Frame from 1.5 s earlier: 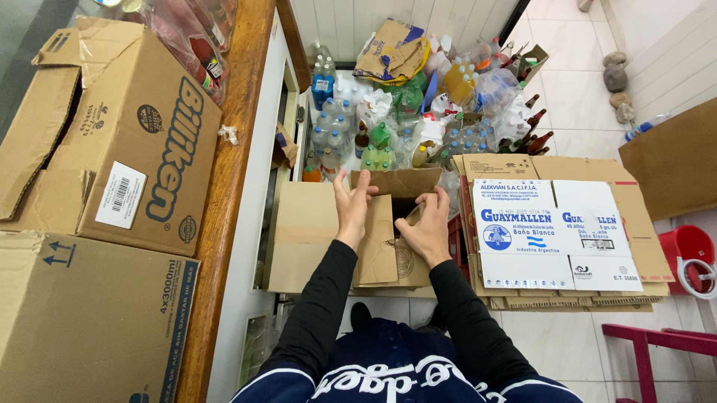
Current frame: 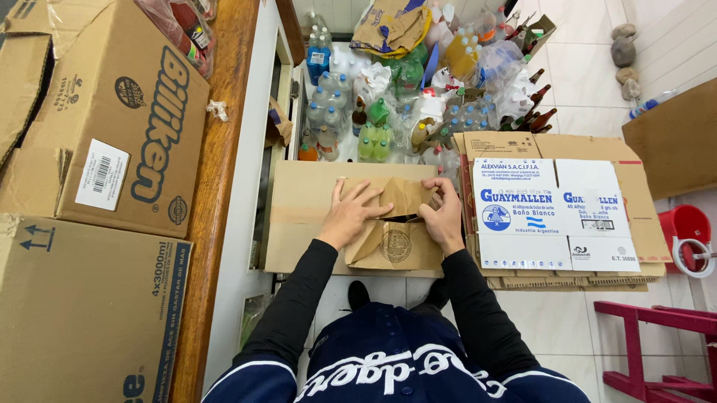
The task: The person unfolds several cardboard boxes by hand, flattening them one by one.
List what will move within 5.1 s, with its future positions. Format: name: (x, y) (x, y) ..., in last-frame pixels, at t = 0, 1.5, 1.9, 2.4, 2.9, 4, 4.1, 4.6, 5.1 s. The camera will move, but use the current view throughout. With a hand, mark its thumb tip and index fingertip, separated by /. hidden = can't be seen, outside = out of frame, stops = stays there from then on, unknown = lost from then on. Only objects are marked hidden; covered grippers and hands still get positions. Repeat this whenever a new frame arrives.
small brown cardboard box marked 20: (392, 224) (391, 218) (387, 218) (376, 220) (379, 221) (374, 212) (376, 217) (372, 224) (373, 226)
left hand: (374, 218)/(389, 210) (390, 242)/(364, 195) (367, 229)/(367, 222) (353, 248)/(361, 244) (356, 222)/(324, 217) (325, 226)/(326, 211) (324, 230)/(329, 219) (365, 245)/(337, 201) (336, 246)/(330, 201)
right hand: (423, 211)/(428, 189) (391, 204)/(420, 178) (394, 199)/(424, 180) (396, 204)/(422, 190) (400, 209)/(414, 202) (401, 254)/(414, 226) (404, 260)/(417, 236) (392, 278)/(392, 250) (389, 247)/(400, 226)

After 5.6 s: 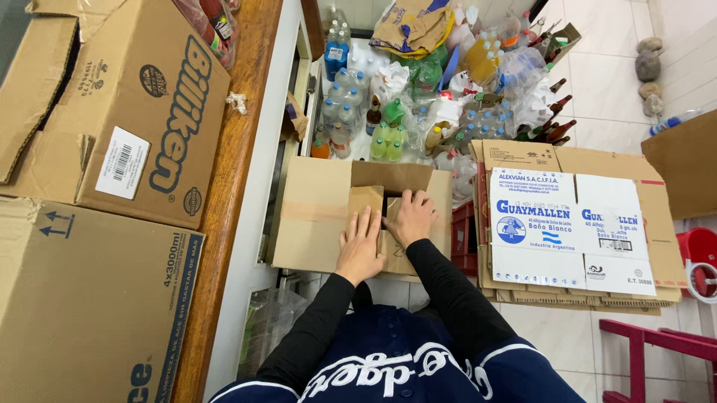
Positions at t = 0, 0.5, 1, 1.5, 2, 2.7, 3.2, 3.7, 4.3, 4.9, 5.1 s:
left hand: (379, 256)/(378, 211) (379, 257)/(381, 215) (388, 174)/(365, 182) (364, 154)/(365, 191) (377, 150)/(367, 182) (354, 151)/(379, 190) (362, 175)/(372, 189) (355, 203)/(355, 179) (403, 221)/(410, 202) (393, 232)/(396, 230) (385, 240)/(378, 208)
right hand: (383, 219)/(406, 198) (385, 214)/(405, 192) (396, 218)/(410, 204) (394, 220)/(408, 205) (392, 222)/(405, 207) (392, 222)/(406, 208) (400, 218)/(414, 203) (406, 217)/(417, 205) (411, 217)/(423, 203) (401, 214)/(410, 196) (386, 219)/(399, 197)

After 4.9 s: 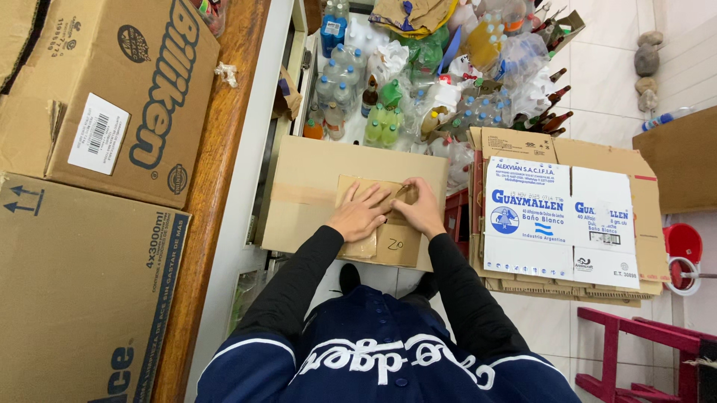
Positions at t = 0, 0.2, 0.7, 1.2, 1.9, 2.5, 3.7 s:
small brown cardboard box marked 20: (382, 221) (379, 222) (375, 220) (361, 214) (331, 217) (205, 83) outside
left hand: (385, 218)/(388, 217) (376, 227)/(370, 194) (355, 277)/(335, 215) (320, 223)/(324, 221) (302, 313)/(272, 261) (267, 261)/(142, 233) (59, 30)/outside
right hand: (394, 201)/(404, 182) (378, 205)/(392, 183) (379, 201)/(399, 183) (384, 209)/(391, 198) (396, 240)/(369, 185) (316, 83)/(286, 40) outside

